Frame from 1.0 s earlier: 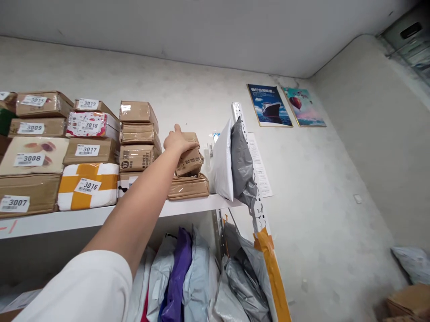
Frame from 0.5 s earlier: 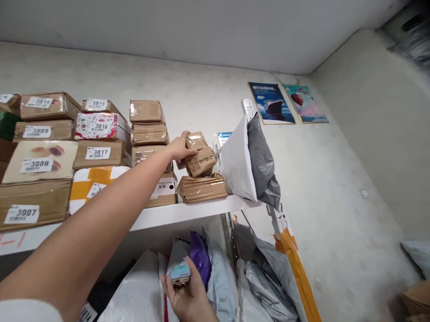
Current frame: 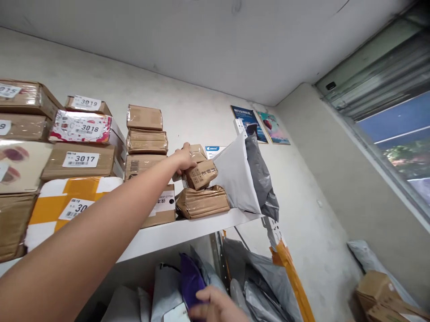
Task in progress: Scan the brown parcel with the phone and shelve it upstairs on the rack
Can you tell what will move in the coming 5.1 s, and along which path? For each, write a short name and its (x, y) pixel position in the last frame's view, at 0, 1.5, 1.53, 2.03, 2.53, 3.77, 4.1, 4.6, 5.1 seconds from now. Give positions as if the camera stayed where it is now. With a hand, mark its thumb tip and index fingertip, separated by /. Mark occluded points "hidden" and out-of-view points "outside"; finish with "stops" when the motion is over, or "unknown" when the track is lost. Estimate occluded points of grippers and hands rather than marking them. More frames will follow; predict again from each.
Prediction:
small brown taped parcel: (196, 154) (189, 124) (190, 126) (199, 140) (201, 152) (199, 151) (200, 149) (200, 151) hidden
left hand: (197, 163)/(188, 145) (189, 141)/(179, 115) (189, 142)/(180, 117) (198, 153)/(190, 132) (199, 163)/(195, 142) (202, 165)/(192, 141) (199, 162)/(195, 138) (203, 164)/(192, 142) unknown

